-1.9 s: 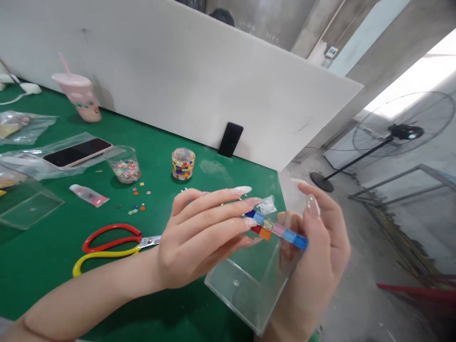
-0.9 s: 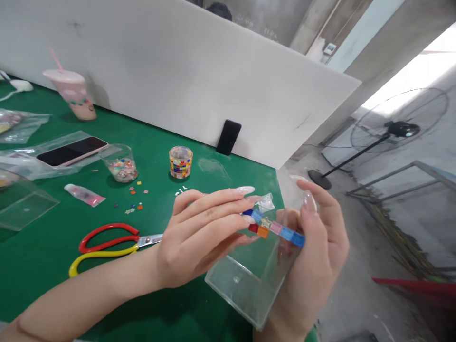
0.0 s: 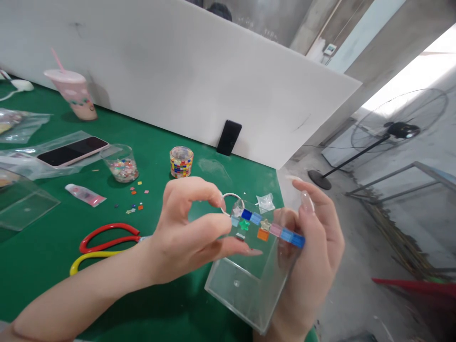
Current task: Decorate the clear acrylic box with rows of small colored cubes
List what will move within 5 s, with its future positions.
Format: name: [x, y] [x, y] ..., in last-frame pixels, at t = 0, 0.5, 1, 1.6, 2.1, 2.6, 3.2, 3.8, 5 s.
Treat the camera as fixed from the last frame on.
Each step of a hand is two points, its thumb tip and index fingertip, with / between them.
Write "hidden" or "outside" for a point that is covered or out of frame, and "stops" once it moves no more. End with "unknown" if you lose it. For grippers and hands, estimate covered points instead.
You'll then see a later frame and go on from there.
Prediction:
clear acrylic box with colored cubes: [253, 266] [248, 269] [241, 266] [234, 250] [225, 232] [231, 244] [231, 262] [232, 264] [231, 259]
left hand: [256, 239]/[221, 235] [244, 236]/[225, 243] [238, 220]/[224, 237] [225, 211]/[225, 226] [216, 182]/[209, 203] [239, 226]/[243, 198] [244, 230]/[239, 215] [240, 234]/[238, 223] [235, 209]/[236, 223]
right hand: [300, 198]/[289, 186] [296, 202]/[291, 188] [285, 197]/[277, 186] [276, 188]/[271, 181] [250, 175]/[245, 175] [255, 178]/[248, 175] [263, 186]/[255, 181] [260, 185]/[252, 181] [250, 181]/[243, 180]

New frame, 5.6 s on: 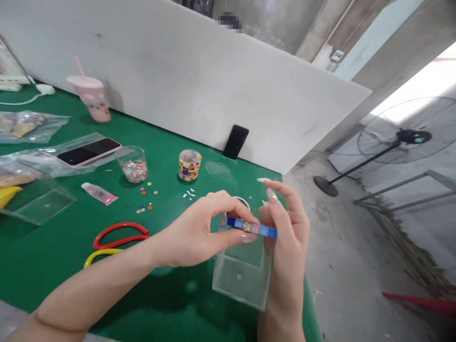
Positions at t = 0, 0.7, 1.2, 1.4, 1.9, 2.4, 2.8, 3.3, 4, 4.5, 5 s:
clear acrylic box with colored cubes: [244, 259] [254, 262] [255, 261] [256, 263] [255, 266] [252, 269] [250, 269] [247, 276] [248, 276] [256, 268] [256, 266]
left hand: [249, 232]/[254, 232] [260, 234]/[263, 218] [262, 232]/[263, 221] [260, 232]/[263, 222] [258, 235]/[260, 227] [266, 241]/[258, 226] [264, 242]/[253, 226] [260, 250]/[256, 235] [260, 251]/[259, 233] [258, 240]/[262, 239] [255, 229]/[260, 233]
right hand: [268, 192]/[261, 188] [289, 190]/[277, 185] [288, 191]/[280, 186] [289, 191]/[279, 188] [288, 192]/[276, 188] [286, 191]/[273, 188] [281, 191]/[269, 189] [277, 195]/[264, 193] [276, 192]/[263, 191] [291, 190]/[277, 190] [294, 189]/[278, 188]

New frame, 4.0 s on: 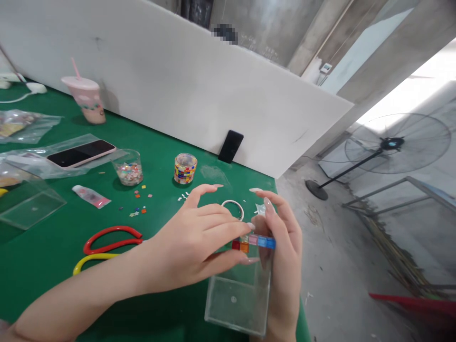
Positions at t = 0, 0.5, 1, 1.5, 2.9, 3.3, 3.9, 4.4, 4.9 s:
clear acrylic box with colored cubes: [239, 276] [247, 267] [247, 266] [250, 267] [253, 271] [253, 271] [247, 282] [248, 283] [240, 283]
left hand: [251, 252]/[250, 235] [249, 242]/[253, 241] [247, 231]/[251, 235] [248, 229]/[252, 235] [247, 233]/[258, 239] [239, 232]/[254, 240] [260, 259]/[254, 231] [254, 255]/[253, 236] [252, 247]/[237, 264]
right hand: [266, 197]/[255, 196] [279, 196]/[267, 195] [283, 194]/[269, 193] [291, 200]/[275, 197] [286, 195]/[272, 194] [285, 197]/[271, 195] [272, 197]/[259, 198] [273, 199]/[258, 199] [264, 206]/[253, 198]

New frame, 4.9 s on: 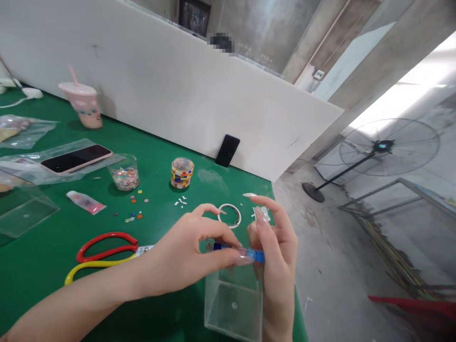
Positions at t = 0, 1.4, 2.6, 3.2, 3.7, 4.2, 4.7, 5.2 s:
clear acrylic box with colored cubes: [234, 287] [237, 286] [243, 289] [244, 279] [251, 276] [251, 279] [251, 281] [252, 284]
left hand: [247, 251]/[232, 268] [239, 237]/[230, 274] [230, 238]/[252, 248] [245, 266]/[262, 237] [245, 245]/[246, 247] [246, 243]/[246, 246] [249, 246]/[244, 245] [249, 247]/[241, 247]
right hand: [258, 210]/[247, 202] [250, 203]/[240, 199] [268, 202]/[257, 197] [278, 204]/[270, 197] [293, 205]/[280, 196] [289, 205]/[277, 197] stops

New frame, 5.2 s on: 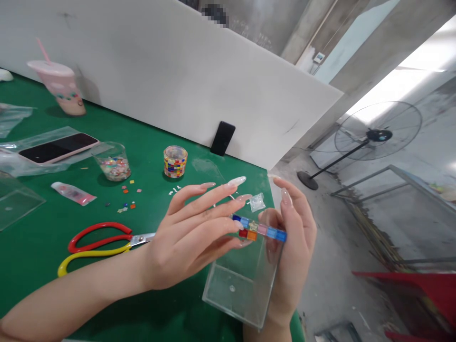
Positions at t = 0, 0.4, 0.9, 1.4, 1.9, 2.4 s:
clear acrylic box with colored cubes: [243, 268] [244, 269] [240, 270] [239, 276] [235, 275] [225, 285]
left hand: [240, 232]/[232, 233] [240, 236]/[238, 221] [240, 234]/[242, 224] [241, 240]/[244, 226] [241, 244]/[238, 233] [242, 249]/[225, 258]
right hand: [283, 190]/[271, 183] [283, 189]/[270, 182] [274, 189]/[262, 184] [271, 190]/[258, 185] [265, 190]/[252, 186] [255, 196]/[240, 191]

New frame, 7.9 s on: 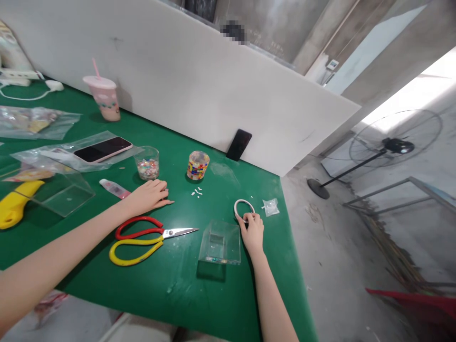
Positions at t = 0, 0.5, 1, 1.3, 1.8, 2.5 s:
thin white tape roll: [244, 211] [248, 212] [258, 211] hidden hidden hidden
left hand: [171, 201]/[172, 193] [172, 185]/[171, 179] [244, 192]/[237, 215] [275, 176]/[257, 205] [265, 204]/[281, 197] [259, 201]/[271, 188]

